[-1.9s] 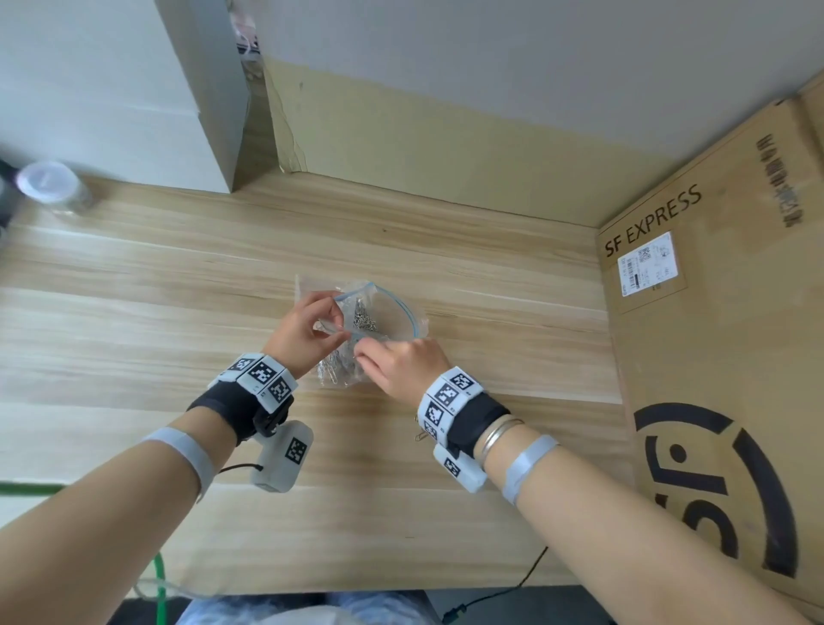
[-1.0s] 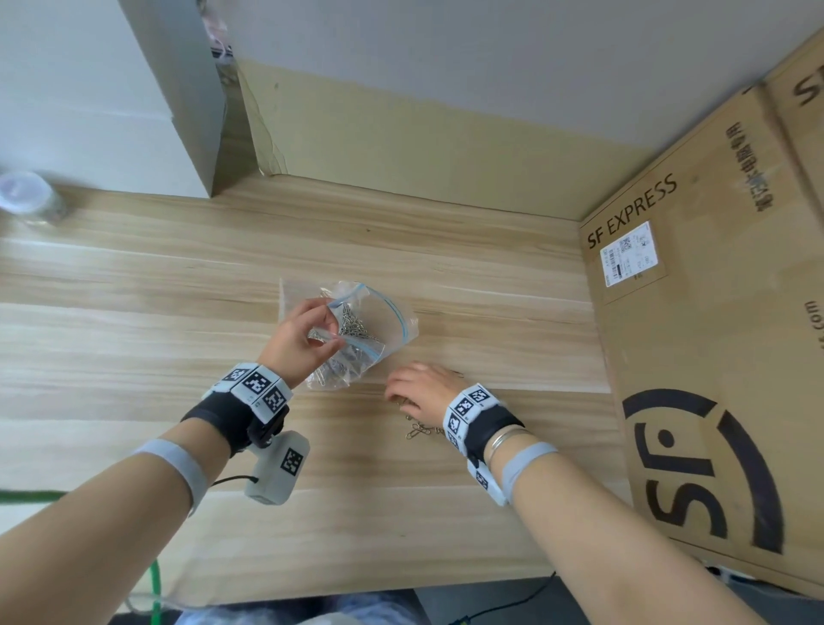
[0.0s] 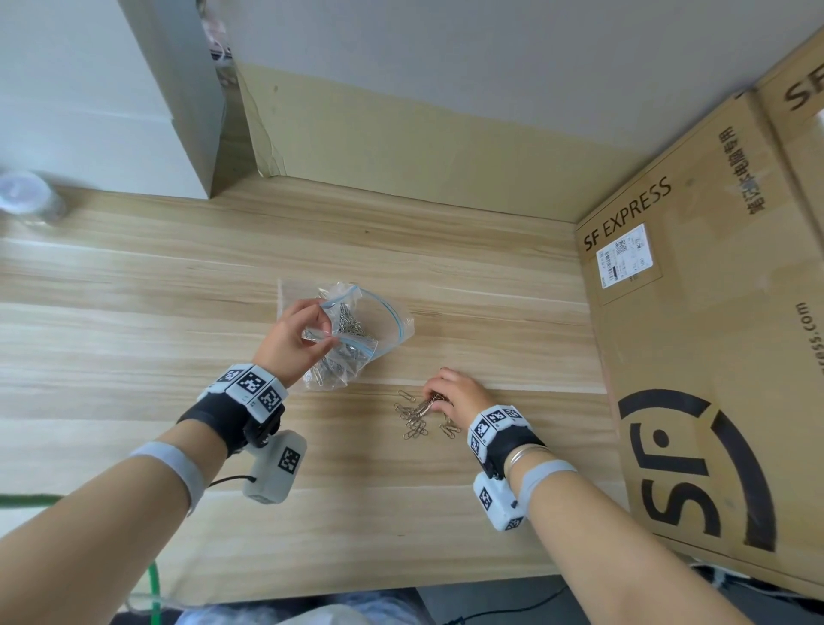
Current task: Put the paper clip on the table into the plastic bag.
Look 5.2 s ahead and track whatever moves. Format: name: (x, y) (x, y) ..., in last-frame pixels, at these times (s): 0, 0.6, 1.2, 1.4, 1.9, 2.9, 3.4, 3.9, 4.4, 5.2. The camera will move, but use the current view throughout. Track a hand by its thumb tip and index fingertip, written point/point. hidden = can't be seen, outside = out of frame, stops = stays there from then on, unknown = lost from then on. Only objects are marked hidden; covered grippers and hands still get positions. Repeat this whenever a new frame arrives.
bunch of metal paper clips: (422, 414) (419, 414) (419, 414) (419, 414) (424, 425) (433, 424) stops
left hand: (334, 337)/(327, 337) (337, 339)/(330, 337) (335, 340)/(327, 341) (332, 340)/(323, 341) (332, 340)/(325, 341) (334, 340)/(326, 342) (335, 341)/(326, 342) (337, 342)/(331, 343) (328, 338)/(321, 340) (311, 329)/(308, 331)
right hand: (430, 407)/(426, 400) (429, 375)/(428, 376) (401, 310)/(391, 308) (436, 335)/(426, 335) (417, 422)/(409, 408) (442, 419)/(429, 408) (442, 410)/(432, 406) (401, 324)/(399, 319) (376, 300)/(366, 291) (389, 381)/(380, 371)

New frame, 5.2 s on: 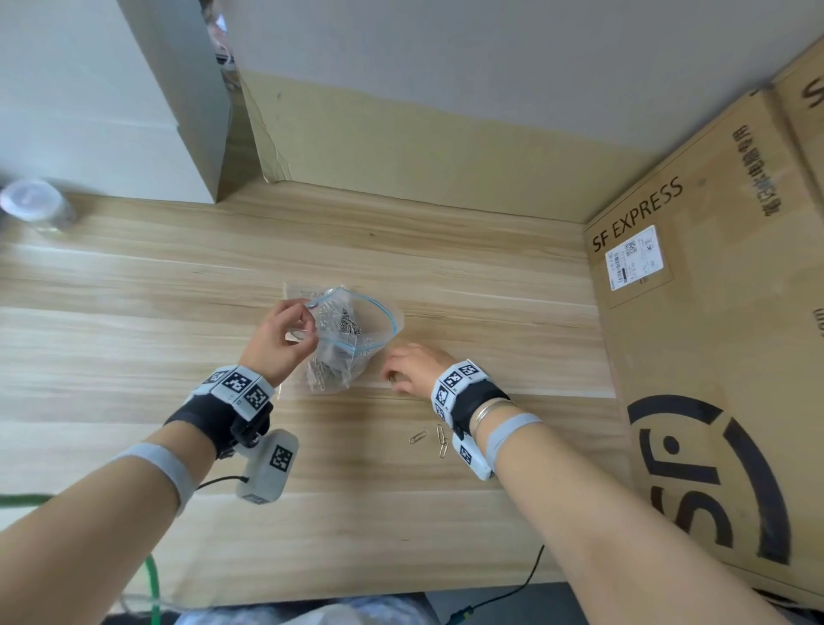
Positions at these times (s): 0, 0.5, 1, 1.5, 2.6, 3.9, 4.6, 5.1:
left hand: (316, 334)/(312, 337) (328, 334)/(327, 336) (335, 338)/(332, 338) (334, 336)/(331, 338) (336, 342)/(333, 343) (332, 346)/(330, 347) (339, 348)/(344, 353) (336, 345)/(334, 349)
right hand: (394, 385)/(385, 374) (444, 380)/(441, 368) (485, 376)/(503, 415) (449, 399)/(458, 401) (442, 409)/(434, 409) (441, 391)/(432, 393) (408, 314)/(403, 314) (410, 399)/(409, 391)

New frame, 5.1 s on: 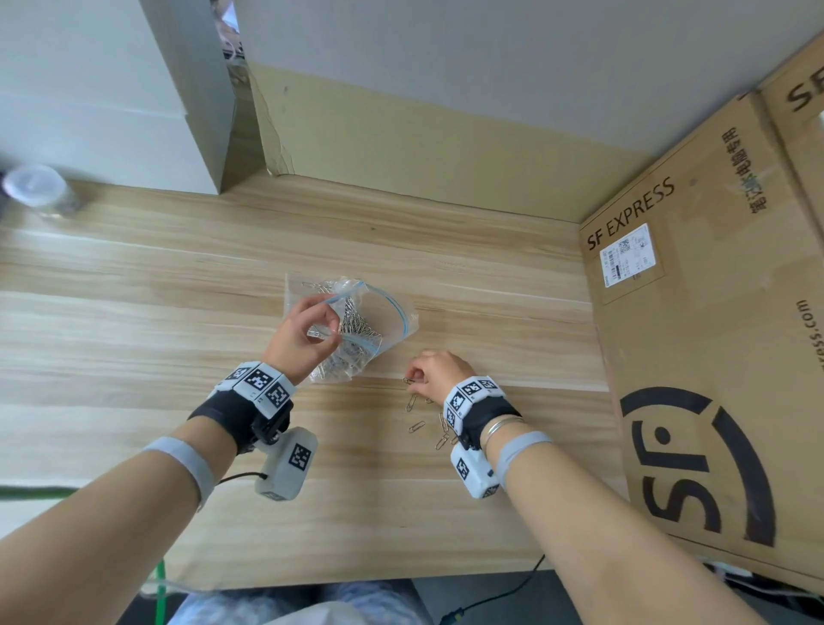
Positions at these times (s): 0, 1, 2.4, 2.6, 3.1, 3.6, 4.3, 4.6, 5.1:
bunch of metal paper clips: (426, 417) (433, 428) (445, 434) (445, 434) (450, 424) stops
right hand: (409, 389)/(408, 381) (420, 406)/(414, 406) (382, 324)/(379, 317) (394, 316)/(393, 312) (447, 405)/(443, 401) (446, 397)/(441, 396) (466, 411)/(452, 408) (464, 426)/(457, 418) (463, 419)/(459, 417)

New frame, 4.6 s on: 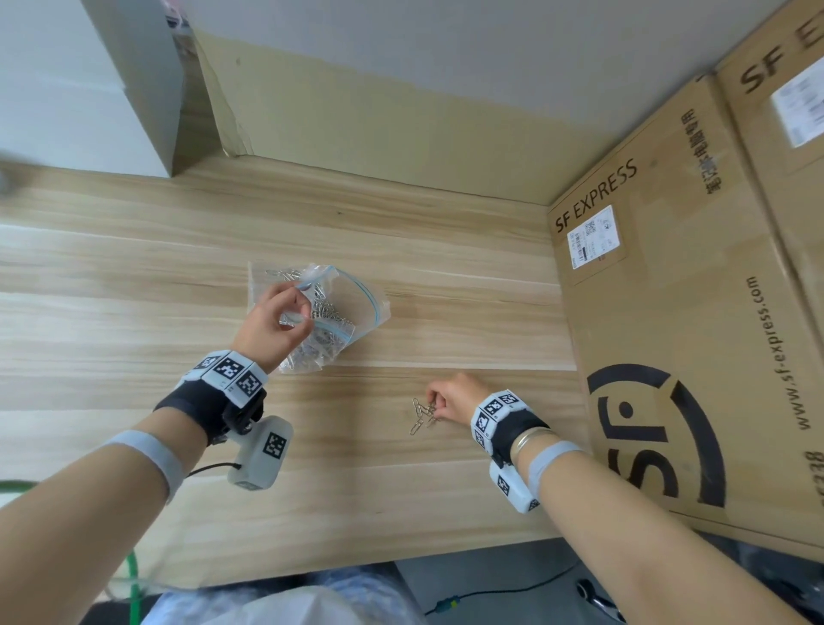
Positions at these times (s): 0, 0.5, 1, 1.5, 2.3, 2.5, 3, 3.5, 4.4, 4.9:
bunch of metal paper clips: (424, 414) (422, 414) (424, 415) (425, 425) (421, 418) (417, 414) (416, 421) (417, 421) (410, 436) (406, 418)
right hand: (437, 411)/(431, 402) (436, 404)/(432, 402) (436, 390)/(426, 390) (345, 301)/(338, 295) (447, 426)/(438, 420) (442, 418)/(440, 419) (416, 407)/(411, 401) (421, 406)/(419, 399) (421, 425)/(417, 427) (415, 415)/(413, 415)

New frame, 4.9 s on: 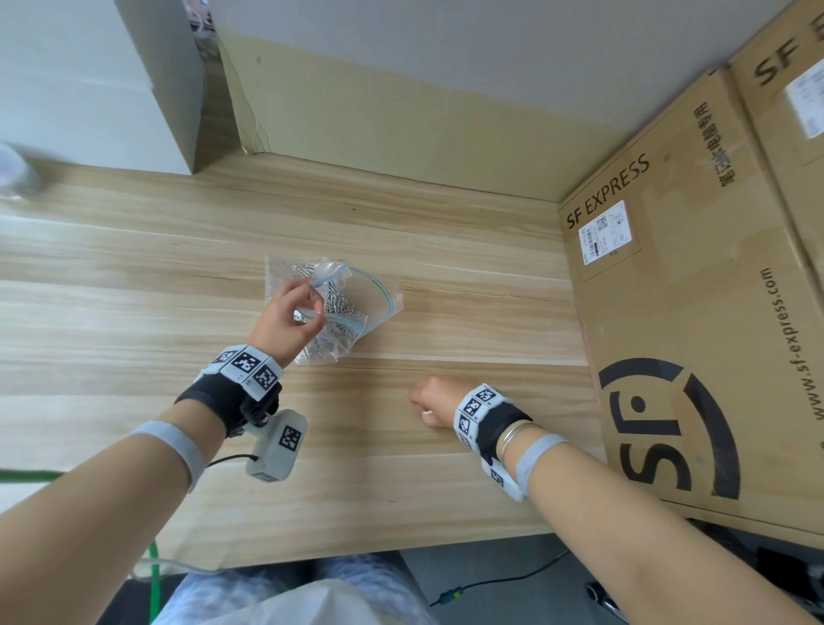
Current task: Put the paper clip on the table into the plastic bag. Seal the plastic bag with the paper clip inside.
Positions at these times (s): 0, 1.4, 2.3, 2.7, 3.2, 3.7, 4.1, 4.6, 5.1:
clear zip plastic bag: (337, 305) (329, 307) (386, 292) (390, 295) (383, 293) (381, 294) (375, 293) (373, 290) (378, 283)
left hand: (322, 315)/(321, 314) (330, 317)/(337, 277) (349, 262)/(346, 255) (366, 277)/(356, 268) (364, 262)/(360, 254) (362, 261)/(357, 259) (362, 257)/(357, 253) (360, 243)/(347, 256) (342, 237)/(327, 248)
right hand: (427, 407)/(425, 407) (336, 297)/(354, 268) (440, 266)/(409, 270) (381, 273)/(384, 261) (368, 257)/(368, 253) (367, 256)/(369, 258) (368, 250)/(379, 264) (389, 253)/(393, 260) (448, 257)/(449, 260)

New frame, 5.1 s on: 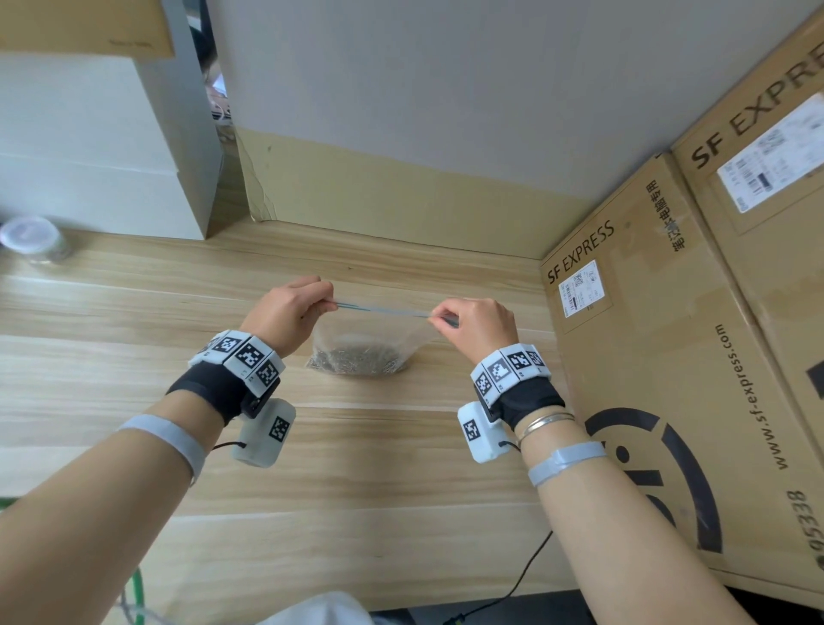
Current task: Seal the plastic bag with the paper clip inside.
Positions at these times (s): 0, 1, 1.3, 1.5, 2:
left hand: (334, 300)/(320, 309) (340, 315)/(329, 298) (320, 312)/(306, 281) (318, 311)/(323, 318) (339, 349)/(328, 346)
right hand: (431, 314)/(432, 317) (420, 324)/(420, 322) (420, 333)/(425, 332) (420, 335)/(406, 333) (395, 355)/(407, 355)

